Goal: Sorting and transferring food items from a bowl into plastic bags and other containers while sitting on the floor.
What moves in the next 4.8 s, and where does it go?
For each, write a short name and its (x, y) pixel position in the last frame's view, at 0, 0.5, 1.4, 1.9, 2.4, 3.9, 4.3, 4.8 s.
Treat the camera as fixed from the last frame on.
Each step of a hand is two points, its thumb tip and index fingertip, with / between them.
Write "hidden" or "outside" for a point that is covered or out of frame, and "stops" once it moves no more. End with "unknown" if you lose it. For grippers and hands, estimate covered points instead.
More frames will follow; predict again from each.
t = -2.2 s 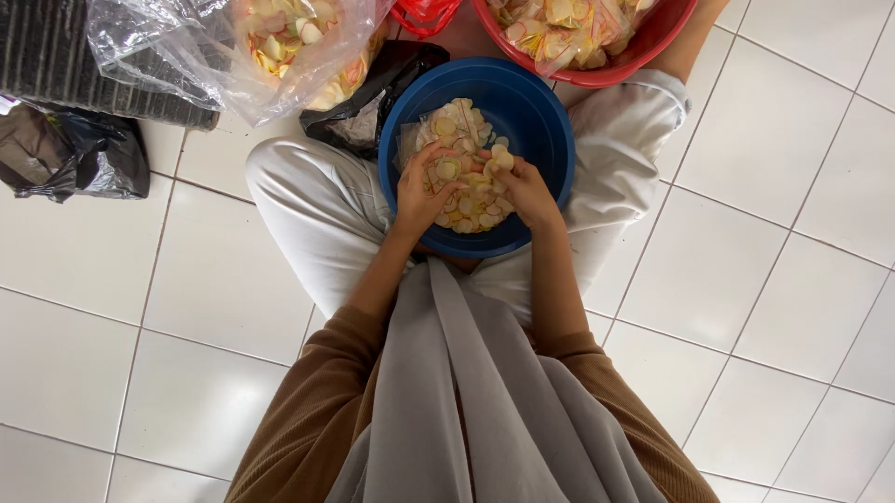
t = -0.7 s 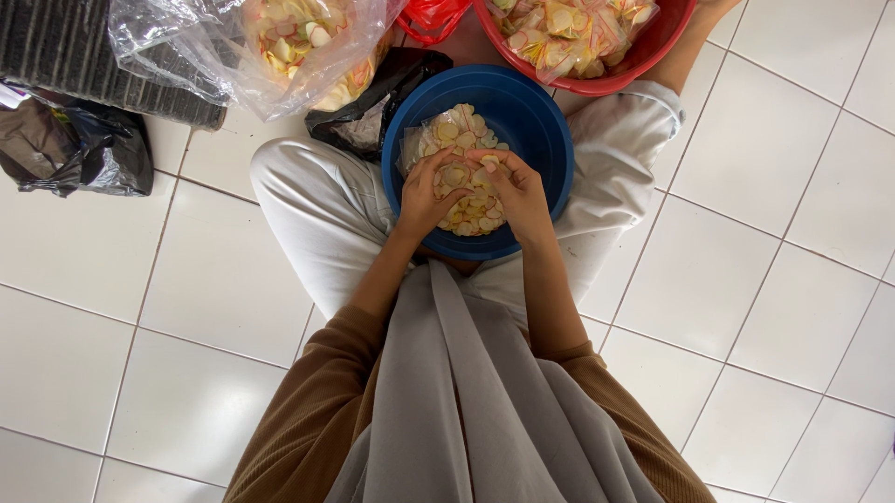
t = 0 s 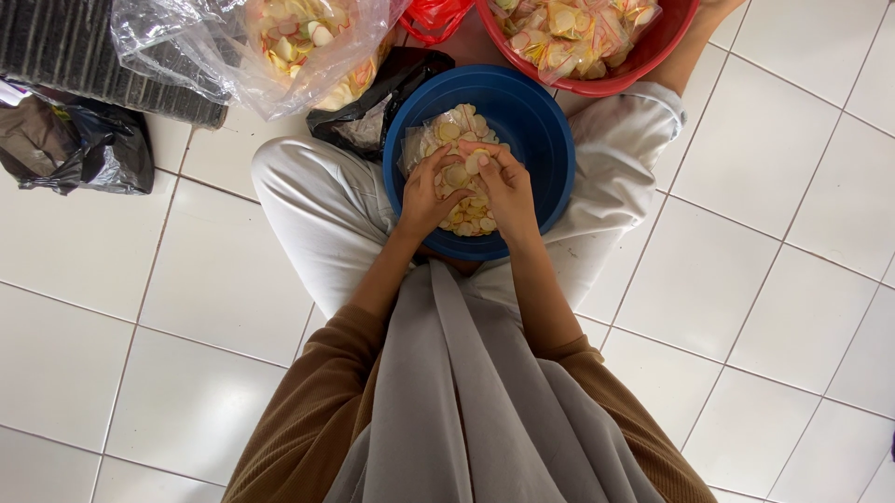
small clear zip bag: (454, 175) (455, 175) (454, 174) (412, 164) (402, 164) (444, 163) (450, 166) (453, 171)
handful of round crackers: hidden hidden hidden hidden hidden (502, 171) (497, 163) (479, 171)
left hand: (474, 187)/(448, 145) (474, 186)/(447, 143) (473, 189)/(438, 140) (386, 153)/(420, 136) (366, 151)/(404, 127) (462, 169)/(437, 127) (468, 175)/(441, 132) (473, 179)/(438, 134)
right hand: (480, 153)/(468, 143) (482, 157)/(465, 153) (485, 150)/(476, 123) (438, 182)/(431, 185) (448, 160)/(434, 128) (512, 155)/(495, 143) (497, 162)/(493, 156) (481, 172)/(483, 168)

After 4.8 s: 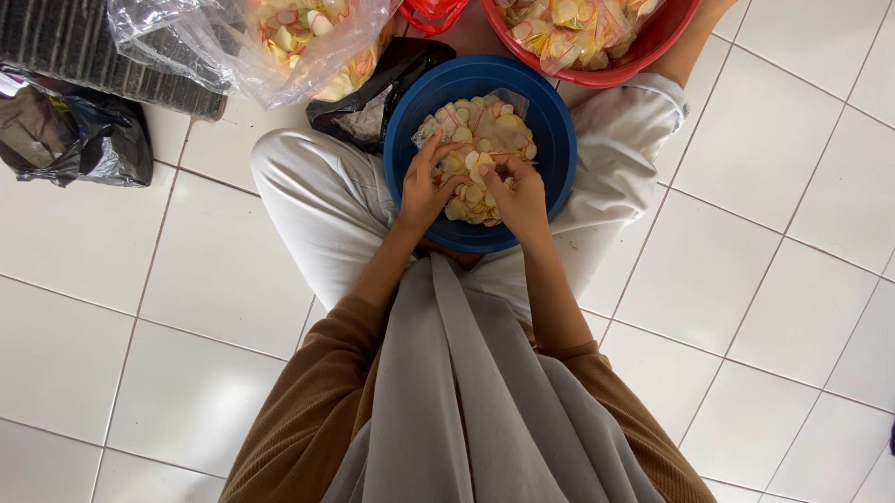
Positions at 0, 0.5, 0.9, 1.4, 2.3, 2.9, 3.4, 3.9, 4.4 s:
small clear zip bag: (453, 166) (456, 167) (457, 167) (475, 187) (480, 212) (493, 194) (496, 189) (473, 160) (476, 122)
left hand: (473, 174)/(438, 128) (473, 176)/(442, 131) (474, 176)/(441, 129) (475, 157)/(483, 115) (480, 176)/(506, 105) (478, 181)/(485, 162) (488, 168)/(494, 175) (451, 146)/(454, 146) (483, 118)/(480, 104)
right hand: (481, 167)/(484, 163) (477, 164)/(476, 155) (480, 164)/(471, 156) (480, 175)/(475, 167) (500, 201)/(501, 180) (523, 182)/(527, 184) (520, 170)/(515, 175) (549, 151)/(538, 157) (499, 155)/(496, 147)

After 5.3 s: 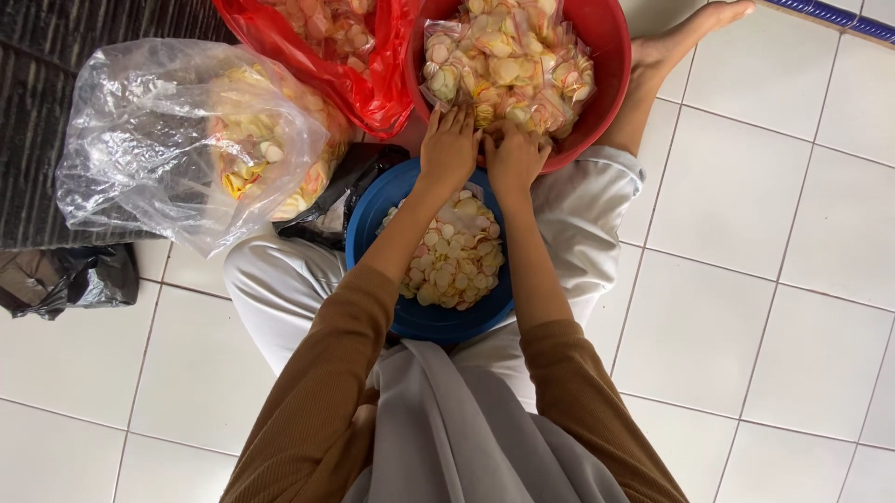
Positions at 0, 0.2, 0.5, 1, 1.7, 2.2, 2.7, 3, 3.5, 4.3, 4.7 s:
small clear zip bag: hidden hidden hidden (437, 244) (422, 250) (412, 271) (419, 279) (431, 277) (429, 264) (392, 233) (395, 240)
left hand: (483, 129)/(473, 107) (471, 140)/(469, 112) (417, 213)/(422, 191) (436, 246)/(420, 224) (434, 258)/(388, 219) (434, 263)/(398, 240) (430, 271)/(405, 245) (436, 271)/(433, 250) (436, 266)/(427, 245) (402, 242)/(380, 219) (413, 252)/(379, 216)
right hand: (485, 138)/(494, 131) (494, 131)/(495, 127) (469, 202)/(467, 201) (453, 236)/(457, 229) (437, 260)/(434, 253) (421, 278)/(409, 273) (426, 282)/(422, 280) (432, 287)/(433, 271) (445, 266)/(437, 251) (436, 261)/(436, 222) (439, 261)/(442, 244)

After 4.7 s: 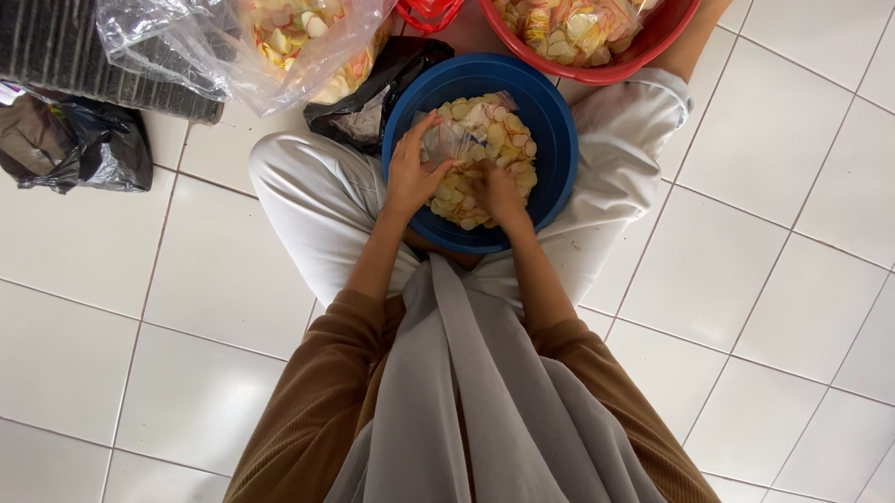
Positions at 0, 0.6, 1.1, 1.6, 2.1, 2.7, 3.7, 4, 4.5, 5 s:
handful of round crackers: hidden (494, 166) (490, 155) (480, 156) (474, 146) (465, 143) hidden hidden hidden hidden
left hand: (461, 158)/(433, 112) (460, 160)/(433, 112) (464, 165)/(444, 116) (464, 169)/(446, 120) (459, 169)/(448, 122) (458, 165)/(446, 123) (449, 149)/(427, 114) (452, 151)/(430, 116) (463, 161)/(440, 116) (463, 164)/(443, 118)
right hand: (472, 182)/(476, 164) (490, 167)/(493, 156) (490, 159)/(493, 155) (477, 153)/(470, 139) (481, 146)/(473, 127) (478, 150)/(467, 128) (449, 201)/(457, 160) (464, 209)/(461, 189) (494, 160)/(492, 155) (476, 154)/(469, 145)

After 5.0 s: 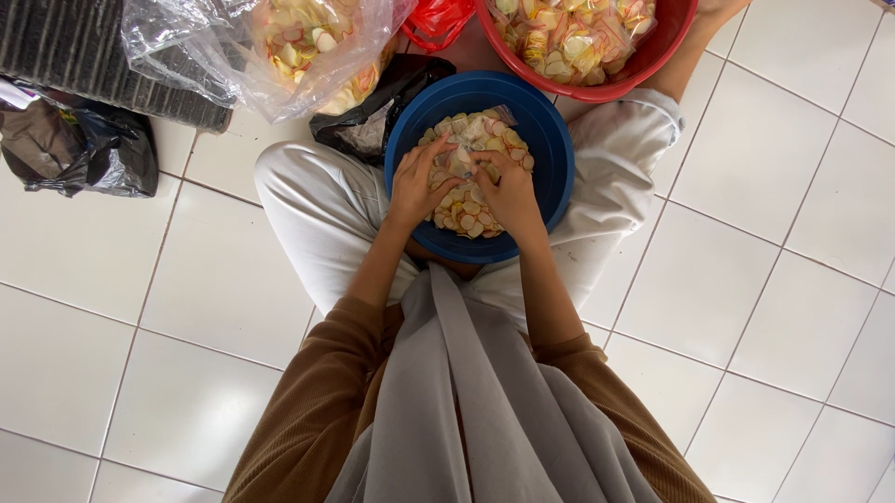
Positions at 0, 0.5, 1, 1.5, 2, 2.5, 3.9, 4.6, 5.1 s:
small clear zip bag: (453, 162) (456, 163) (455, 163) (453, 164) (430, 154) (423, 151) (438, 159) stops
left hand: (463, 177)/(444, 132) (463, 176)/(445, 132) (464, 177)/(445, 133) (463, 175)/(444, 135) (435, 158)/(410, 130) (427, 156)/(402, 132) (447, 164)/(417, 129) (446, 164)/(416, 129) (449, 166)/(423, 130)
right hand: (475, 166)/(469, 158) (483, 150)/(473, 141) (475, 147)/(467, 140) (469, 154)/(462, 145) (468, 152)/(458, 140) (480, 160)/(476, 145) (507, 154)/(482, 142) (437, 194)/(439, 182) (433, 211)/(431, 210)

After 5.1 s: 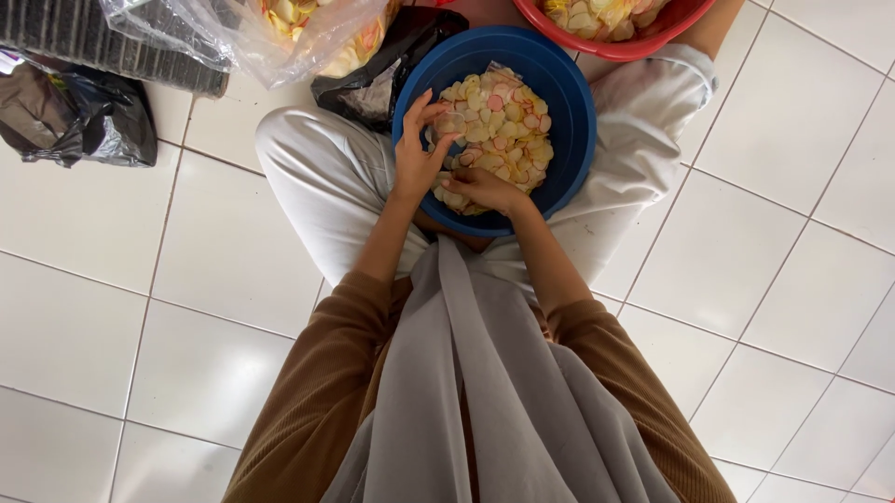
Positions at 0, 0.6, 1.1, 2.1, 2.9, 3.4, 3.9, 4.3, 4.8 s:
small clear zip bag: (445, 124) (446, 123) (457, 130) (458, 131) (459, 131) (453, 130) (480, 154) (498, 176) (501, 201)
handful of round crackers: (447, 184) (492, 134) (481, 133) (478, 129) (478, 128) hidden hidden hidden hidden
left hand: (457, 132)/(429, 92) (457, 131)/(426, 91) (468, 143)/(444, 102) (467, 143)/(444, 101) (468, 143)/(445, 102) (466, 141)/(433, 92) (486, 160)/(484, 88) (494, 149)/(523, 121) (499, 160)/(541, 139)
right hand: (440, 180)/(438, 179) (490, 139)/(483, 131) (483, 126)/(473, 120) (489, 118)/(475, 109) (484, 126)/(472, 108) (499, 132)/(474, 111) (481, 141)/(477, 129) (520, 163)/(511, 153) (511, 192)/(505, 192)

